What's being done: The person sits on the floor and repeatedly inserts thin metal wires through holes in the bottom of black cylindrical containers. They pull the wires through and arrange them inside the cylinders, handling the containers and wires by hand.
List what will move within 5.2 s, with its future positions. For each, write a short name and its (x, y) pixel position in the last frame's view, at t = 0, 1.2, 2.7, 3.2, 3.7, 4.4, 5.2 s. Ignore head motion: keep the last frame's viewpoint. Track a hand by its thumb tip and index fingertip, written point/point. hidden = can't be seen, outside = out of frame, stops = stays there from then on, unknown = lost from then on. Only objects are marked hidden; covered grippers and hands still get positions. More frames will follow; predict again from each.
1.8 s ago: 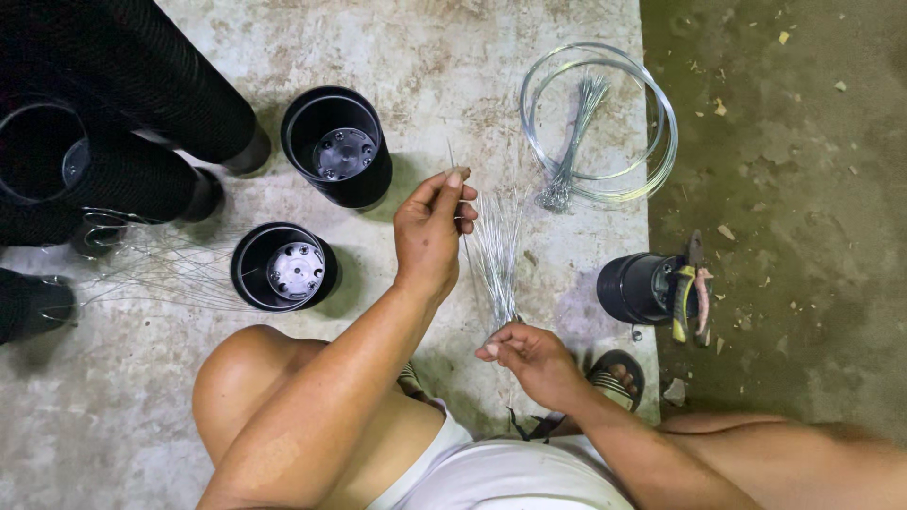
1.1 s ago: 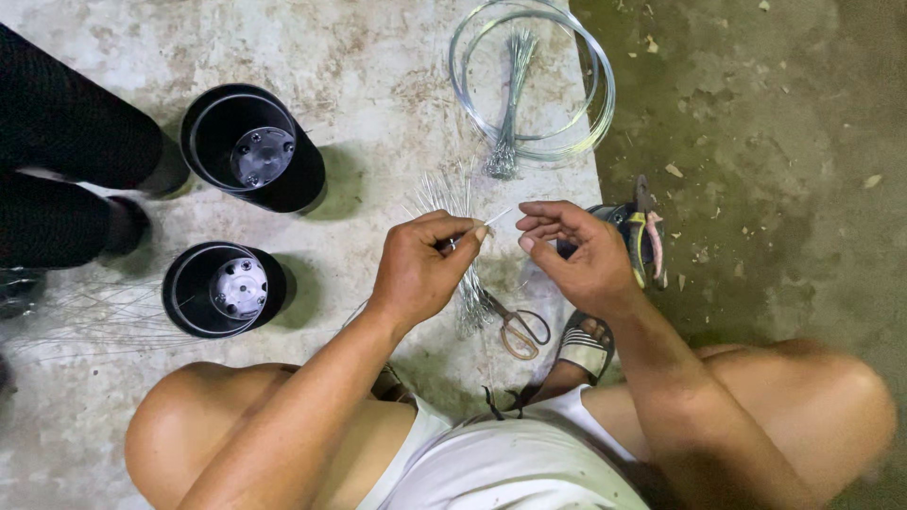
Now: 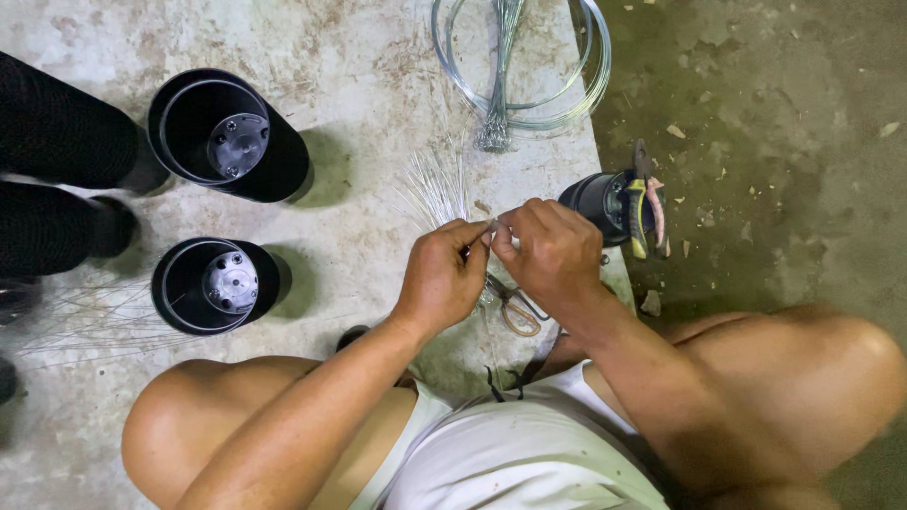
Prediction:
thin metal wire hanger: (492, 227) (476, 209) (464, 227) (467, 230) (465, 219) (453, 218) (428, 227)
left hand: (484, 240)/(492, 226) (456, 213)/(445, 201) (459, 217)/(462, 198) (463, 217)/(469, 196) (444, 208)/(452, 188) (437, 197)/(443, 185) (363, 160)/(375, 131)
right hand: (502, 225)/(508, 227) (505, 216)/(499, 214) (481, 246)/(475, 241) (481, 247)/(476, 243) (486, 239)/(484, 235) (478, 249)/(475, 241) (481, 319)/(477, 315)

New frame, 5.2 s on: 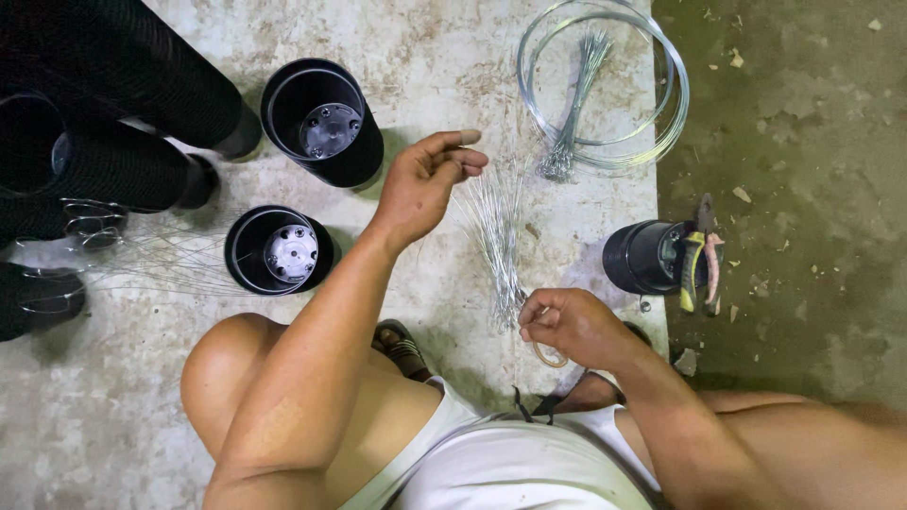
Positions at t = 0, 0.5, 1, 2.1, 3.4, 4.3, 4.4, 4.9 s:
thin metal wire hanger: (496, 234) (422, 136) (422, 135) (640, 196) (560, 197) (530, 194) (517, 180) (548, 193)
black plastic pot: (317, 115) (316, 109) (308, 108) (572, 314) (545, 254) (518, 266) (524, 274) (534, 269)
left hand: (453, 160)/(470, 136) (351, 144)/(345, 142) (343, 131)/(342, 139) (544, 284)/(545, 284) (537, 257)/(547, 241) (546, 256)/(541, 255) (547, 258)/(545, 255) (542, 277)/(543, 274)
right hand: (526, 332)/(523, 328) (552, 289)/(549, 277) (557, 274)/(554, 255) (615, 231)/(628, 204) (569, 254)/(576, 233) (551, 265)/(564, 219) (552, 269)/(564, 219) (549, 285)/(564, 280)

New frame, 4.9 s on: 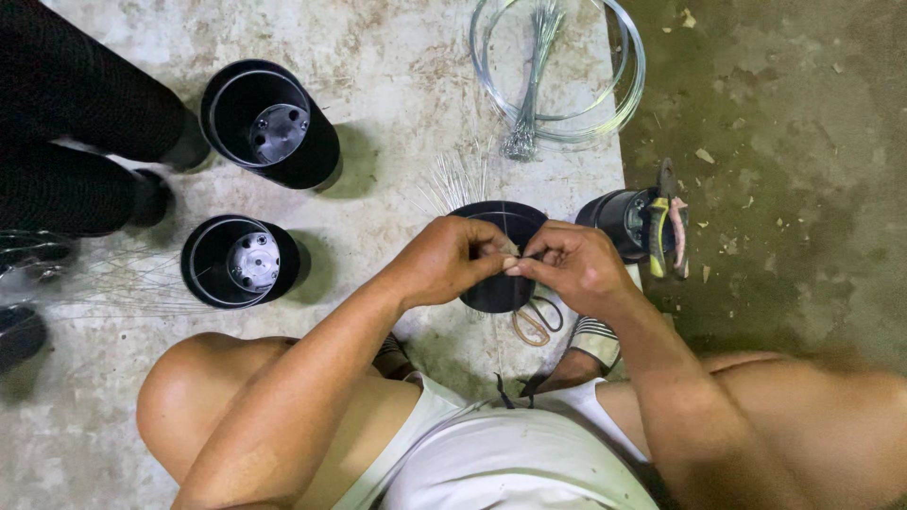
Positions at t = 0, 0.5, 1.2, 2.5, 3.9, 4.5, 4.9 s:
thin metal wire hanger: (502, 177) (505, 174) (534, 178) (517, 169) (509, 133) (539, 130) (539, 124)
left hand: (505, 263)/(506, 260) (507, 261)/(508, 257) (509, 256)/(508, 233) (513, 237)/(505, 233) (492, 218)/(489, 219) (485, 208)/(489, 212) (473, 201)/(481, 207)
right hand: (514, 271)/(529, 263) (515, 269)/(527, 260) (520, 248)/(518, 250) (504, 264)/(511, 263) (577, 203)/(611, 171) (581, 202)/(599, 199) (586, 199)/(588, 194)

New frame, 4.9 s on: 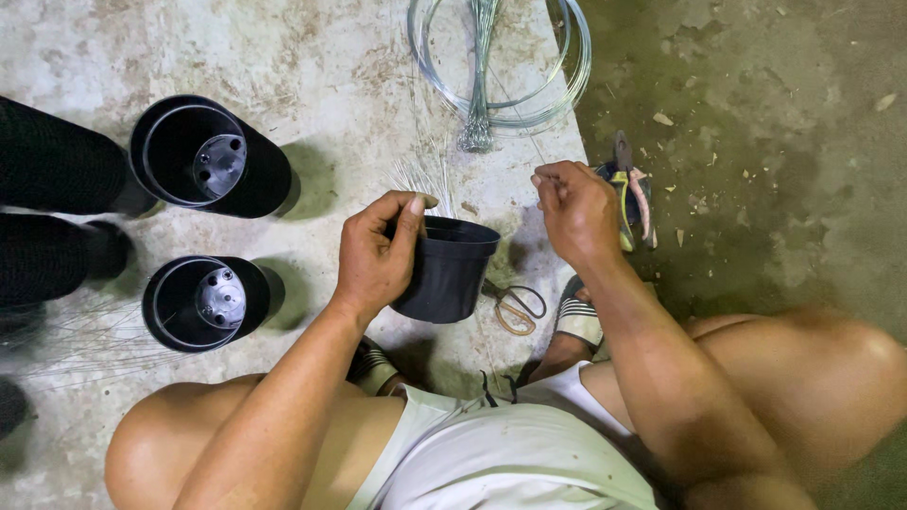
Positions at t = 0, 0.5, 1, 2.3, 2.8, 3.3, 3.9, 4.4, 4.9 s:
thin metal wire hanger: (475, 113) (459, 111) (404, 97) (402, 103) (401, 103) (408, 112) (406, 115) (412, 116) (432, 129)
black plastic pot: (444, 269) (430, 268) (416, 260) (420, 262) (416, 243) (423, 238) (416, 248) (420, 259) (437, 225)
left hand: (419, 203)/(430, 207) (391, 188)/(407, 196) (339, 174)/(366, 200) (339, 179)/(358, 215) (342, 173)/(363, 214) (379, 198)/(374, 232) (356, 186)/(367, 223) (348, 182)/(370, 220) (381, 180)/(369, 165)
right hand: (539, 181)/(541, 175) (547, 188)/(540, 177) (513, 203)/(509, 204) (492, 223)/(483, 223) (497, 224)/(491, 214) (494, 228)/(493, 220) (491, 236)/(485, 234) (488, 252)/(481, 228) (480, 256)/(487, 243)

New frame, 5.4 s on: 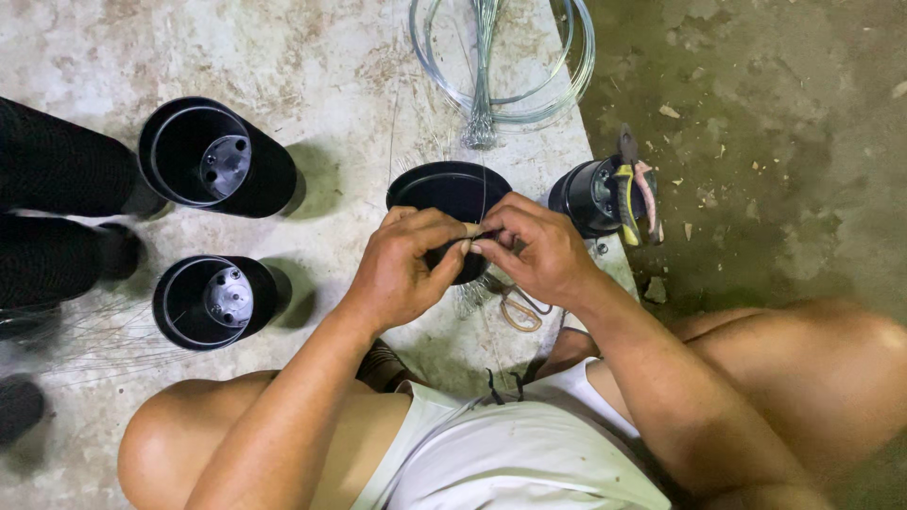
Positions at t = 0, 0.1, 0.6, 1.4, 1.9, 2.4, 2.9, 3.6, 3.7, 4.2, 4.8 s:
thin metal wire hanger: (439, 142) (425, 142) (402, 142) (381, 139) (416, 147) (443, 147) (414, 147) (417, 150) (417, 150) (400, 153) (407, 154)
black plastic pot: (449, 221) (450, 219) (453, 224) (451, 231) (443, 224) (447, 226) (444, 255) (461, 276) (461, 278) (461, 264) (455, 255)
left hand: (464, 247)/(469, 234) (461, 245)/(466, 230) (456, 243)/(458, 232) (463, 232)/(459, 224) (468, 259)/(461, 248) (474, 269)/(470, 260) (474, 268)/(468, 257) (476, 259)/(473, 253) (476, 262)/(473, 256) (473, 260)/(469, 251) (472, 268)/(466, 263)
right hand: (476, 248)/(486, 231) (475, 250)/(484, 233) (471, 258)/(477, 245) (471, 251)/(481, 242) (479, 248)/(478, 243) (484, 248)/(488, 246) (480, 252)/(482, 248) (482, 246)/(482, 246) (482, 249)/(481, 248) (495, 254)/(490, 244) (493, 260)/(489, 251)

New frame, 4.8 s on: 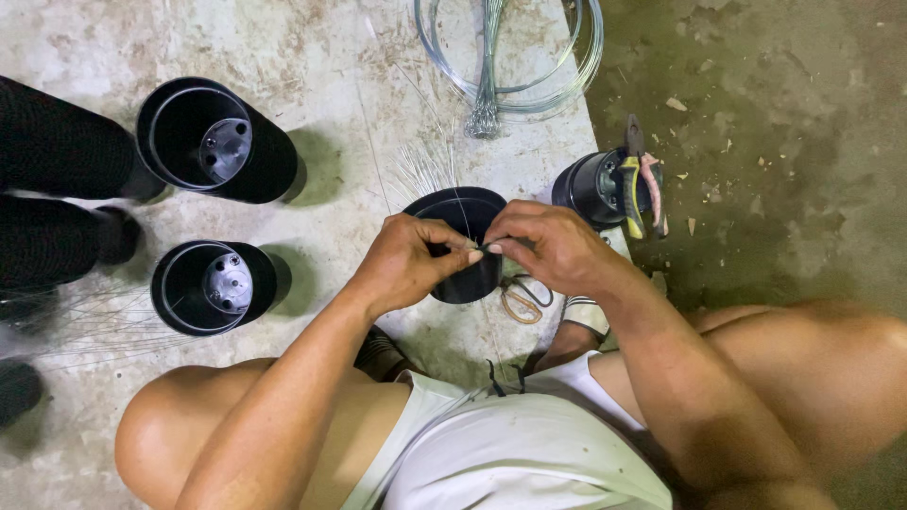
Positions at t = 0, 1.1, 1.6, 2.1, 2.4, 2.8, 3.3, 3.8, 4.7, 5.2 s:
thin metal wire hanger: (411, 142) (394, 147) (373, 154) (388, 155) (384, 151) (383, 151) (361, 171) (354, 169) (350, 193) (170, 259)
black plastic pot: (458, 245) (462, 258) (458, 270) (451, 271) (463, 265) (456, 256) (448, 235) (442, 234) (400, 225) (307, 269)
left hand: (475, 259)/(468, 253) (476, 234)/(467, 237) (463, 214)/(457, 233) (476, 230)/(472, 237) (472, 223)/(464, 234) (477, 228)/(466, 240) (278, 120)/(272, 100) (311, 131)/(302, 128) (348, 169)/(336, 155) (157, 242)/(142, 224)
right hand: (496, 251)/(492, 242) (485, 242)/(486, 234) (479, 247)/(480, 246) (476, 250)/(486, 241) (484, 256)/(482, 247) (482, 263)/(487, 256) (473, 260)/(475, 253) (472, 263)/(472, 255) (453, 272)/(439, 238) (410, 274)/(395, 264)

